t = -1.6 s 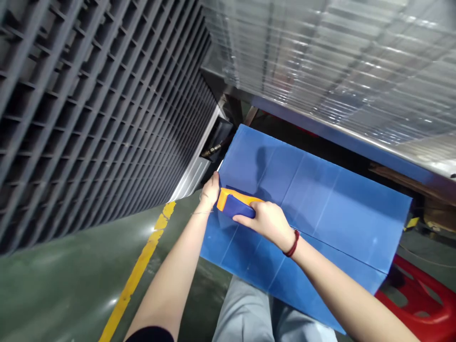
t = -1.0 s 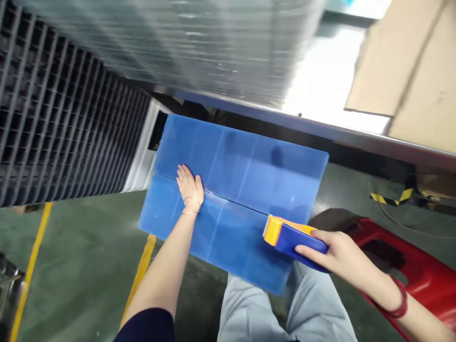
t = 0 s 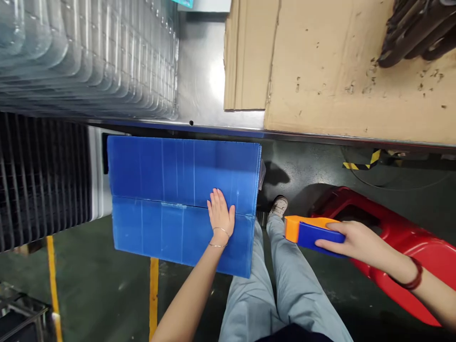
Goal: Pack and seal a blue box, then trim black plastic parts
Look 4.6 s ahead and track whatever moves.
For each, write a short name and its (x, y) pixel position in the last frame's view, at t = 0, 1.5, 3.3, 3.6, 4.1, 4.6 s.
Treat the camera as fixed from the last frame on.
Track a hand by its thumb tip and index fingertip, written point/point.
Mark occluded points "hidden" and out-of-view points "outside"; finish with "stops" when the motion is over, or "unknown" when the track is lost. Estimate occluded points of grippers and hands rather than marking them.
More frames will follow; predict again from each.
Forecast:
orange and blue tape dispenser: (312, 234) (309, 232) outside outside stops
left hand: (231, 203)/(219, 190) (252, 221)/(251, 215) (176, 104)/(205, 132) unknown
right hand: (313, 240)/(325, 243) (309, 229)/(308, 235) outside unknown

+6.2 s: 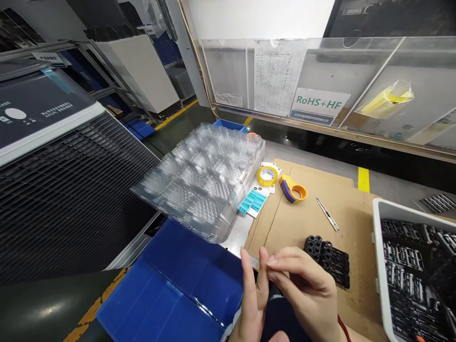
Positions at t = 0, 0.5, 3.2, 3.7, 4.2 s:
black ribbed plastic part: (437, 202) (437, 202) (445, 187) outside outside
right hand: (271, 270)/(268, 269) (277, 275)/(273, 274) (418, 193)/(420, 194) outside outside

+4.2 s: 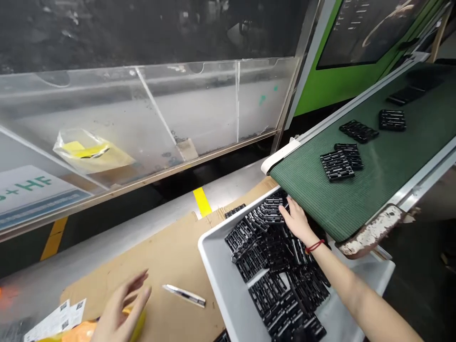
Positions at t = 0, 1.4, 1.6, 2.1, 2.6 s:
black ribbed plastic part: (275, 206) (275, 205) (275, 207) (276, 214) (283, 276)
black ribbed plastic part: hidden (239, 241) (252, 272) (259, 233) (250, 287)
left hand: (158, 269)/(156, 260) (242, 236)/(242, 225) (258, 280)/(261, 259) (269, 215)/(261, 207) (263, 265)/(258, 251)
right hand: (279, 205)/(283, 196) (272, 197)/(272, 196) (271, 198)/(271, 195) (268, 217)/(268, 211) (263, 269)/(268, 267)

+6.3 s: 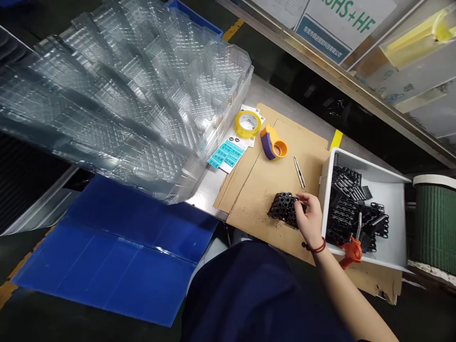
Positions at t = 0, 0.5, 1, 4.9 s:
teal label sheet: (226, 156) (226, 156) (225, 154) (242, 161)
right hand: (298, 201)/(297, 197) (291, 164)/(297, 158) (295, 169)/(296, 171) unknown

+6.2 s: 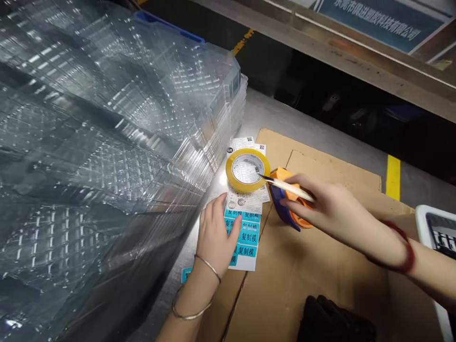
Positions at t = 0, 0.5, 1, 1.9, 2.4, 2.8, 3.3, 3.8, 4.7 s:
utility knife: (289, 188) (251, 186) (317, 112) (286, 136) (247, 174) (245, 243) (265, 276) (249, 279) (244, 279)
yellow tape roll: (248, 170) (247, 168) (281, 130) (264, 140) (248, 156) stops
white QR label sheet: (244, 195) (244, 195) (242, 172) (225, 227) (227, 252) (231, 244) (232, 241) (237, 244) (238, 245)
left hand: (236, 214)/(229, 196) (241, 207)/(244, 195) (241, 205)/(248, 190) (203, 253)/(203, 249) (198, 292)/(208, 286) (223, 282)/(223, 263) (226, 281)/(230, 249) (232, 288)/(238, 254) (234, 289)/(239, 256)
right hand: (284, 199)/(280, 193) (262, 186)/(259, 186) (286, 139)/(287, 139) (269, 152)/(273, 155) (254, 179)/(250, 172) (255, 256)/(247, 256) (290, 285)/(260, 259) (294, 297)/(254, 268) (291, 304)/(249, 268)

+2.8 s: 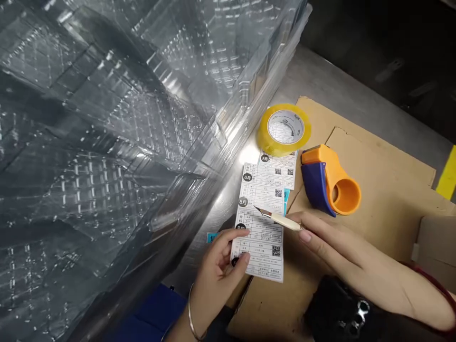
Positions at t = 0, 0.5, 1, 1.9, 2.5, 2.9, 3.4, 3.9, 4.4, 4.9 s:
utility knife: (281, 219) (297, 253) (280, 253) (274, 252) (279, 251) (287, 250) (298, 249) (330, 244) (369, 201) (291, 152)
white QR label sheet: (261, 219) (262, 216) (267, 219) (268, 220) (266, 219) (265, 209) (264, 204) (257, 196) (262, 186) (276, 184)
single white QR label: hidden hidden hidden hidden hidden (264, 264) (262, 264) (257, 260) (261, 257) (265, 246)
left hand: (251, 252)/(249, 234) (254, 251)/(258, 223) (259, 258)/(265, 228) (262, 259)/(266, 231) (257, 258)/(260, 228) (256, 257)/(255, 228) (256, 256)/(252, 226) (247, 251)/(238, 217) (258, 250)/(246, 206) (259, 243)/(255, 200)
right hand: (296, 235)/(280, 232) (325, 266)/(293, 237) (328, 277)/(290, 245) (323, 282)/(285, 244) (332, 278)/(292, 243) (337, 276)/(297, 246) (355, 279)/(310, 246) (417, 285)/(348, 240) (389, 221)/(353, 196) (313, 148)/(294, 139)

